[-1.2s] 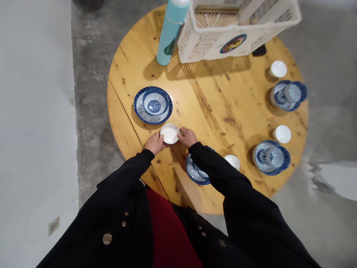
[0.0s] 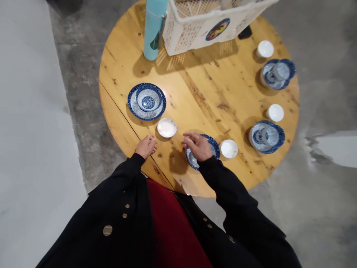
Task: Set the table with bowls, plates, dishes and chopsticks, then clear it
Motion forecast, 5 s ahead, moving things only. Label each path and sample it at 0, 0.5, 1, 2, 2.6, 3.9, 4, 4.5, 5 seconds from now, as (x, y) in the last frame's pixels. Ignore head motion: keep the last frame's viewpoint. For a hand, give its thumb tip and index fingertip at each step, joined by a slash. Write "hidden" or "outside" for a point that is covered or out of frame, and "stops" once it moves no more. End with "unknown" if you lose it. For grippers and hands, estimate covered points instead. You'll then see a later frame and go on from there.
small white dish: (167, 128) (167, 128) (169, 124) (169, 126) (173, 121) stops
left hand: (157, 138)/(154, 143) (160, 136)/(156, 141) (162, 125)/(160, 132) (162, 127)/(160, 133) (162, 125)/(158, 131) (268, 237)/(264, 240) (273, 233)/(269, 235) (343, 214)/(337, 217) outside
right hand: (184, 139)/(182, 137) (182, 181)/(179, 180) (179, 188)/(177, 186) (178, 185)/(175, 184) (177, 186)/(174, 185) (279, 257)/(259, 242) (286, 254)/(265, 239) unknown

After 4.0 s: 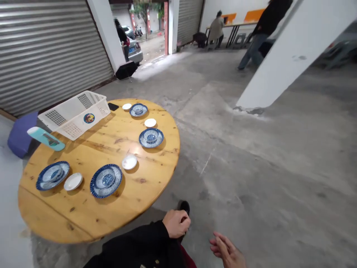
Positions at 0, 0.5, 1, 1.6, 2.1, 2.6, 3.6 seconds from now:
left hand: (187, 220)/(190, 227) (224, 156)/(227, 161) (221, 115)/(224, 117) (200, 93)/(202, 95) (184, 82)/(185, 85) (162, 79)/(164, 81) (130, 86)/(132, 87)

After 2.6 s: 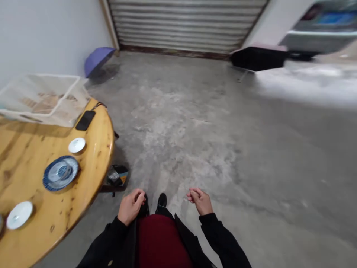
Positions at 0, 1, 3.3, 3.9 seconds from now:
left hand: (144, 192)/(145, 197) (120, 121)/(124, 123) (75, 146)/(85, 152) (75, 146)/(85, 151)
right hand: (189, 189)/(188, 190) (144, 113)/(148, 118) (72, 113)/(74, 109) (77, 112)/(76, 109)

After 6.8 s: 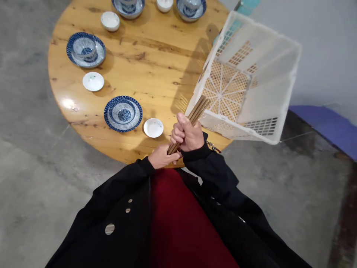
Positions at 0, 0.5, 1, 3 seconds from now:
bundle of wooden chopsticks: (187, 126) (149, 136) (144, 136) (117, 138)
left hand: (184, 155)/(176, 155) (152, 146)/(153, 151) (146, 148)/(148, 152) (125, 148)/(127, 151)
right hand: (178, 113)/(183, 130) (148, 128)/(150, 132) (146, 136)/(149, 137) unknown

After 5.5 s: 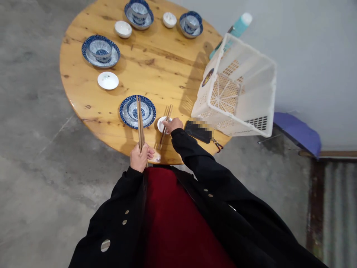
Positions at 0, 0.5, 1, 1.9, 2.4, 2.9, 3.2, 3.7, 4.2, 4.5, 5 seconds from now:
bundle of wooden chopsticks: (141, 130) (140, 130) (143, 129) (178, 160) (157, 185) (140, 181) (96, 175) (34, 168) (4, 148) outside (15, 67)
pair of wooden chopsticks: hidden hidden hidden (202, 167) (225, 156) (179, 156) (164, 153) (105, 120) (91, 85) (99, 76) (100, 78)
left hand: (148, 143)/(148, 148) (148, 142)/(147, 147) (150, 142)/(150, 147) (189, 166)/(187, 167) (170, 189)/(169, 189) (155, 186)/(153, 186) (111, 180)/(114, 181) (49, 172)/(59, 172) (19, 150)/(30, 154) (10, 115)/(20, 124) (24, 75)/(32, 87)

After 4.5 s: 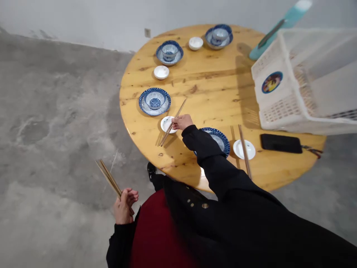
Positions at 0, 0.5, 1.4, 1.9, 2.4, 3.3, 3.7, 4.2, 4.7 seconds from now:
bundle of wooden chopsticks: (115, 187) (114, 142) (101, 104) (122, 102) (104, 95) (107, 96) (106, 95) (107, 94) (110, 96)
pair of wooden chopsticks: (173, 123) (168, 122) (166, 118) (166, 118) (166, 118) (167, 120) (169, 121) (170, 122) (164, 120)
left hand: (128, 188)/(130, 190) (124, 147)/(125, 153) (106, 112)/(108, 119) (116, 111)/(117, 119) (102, 105)/(106, 112) (105, 105)/(108, 111) (103, 104)/(107, 111) (105, 104)/(108, 111) (105, 104)/(109, 113)

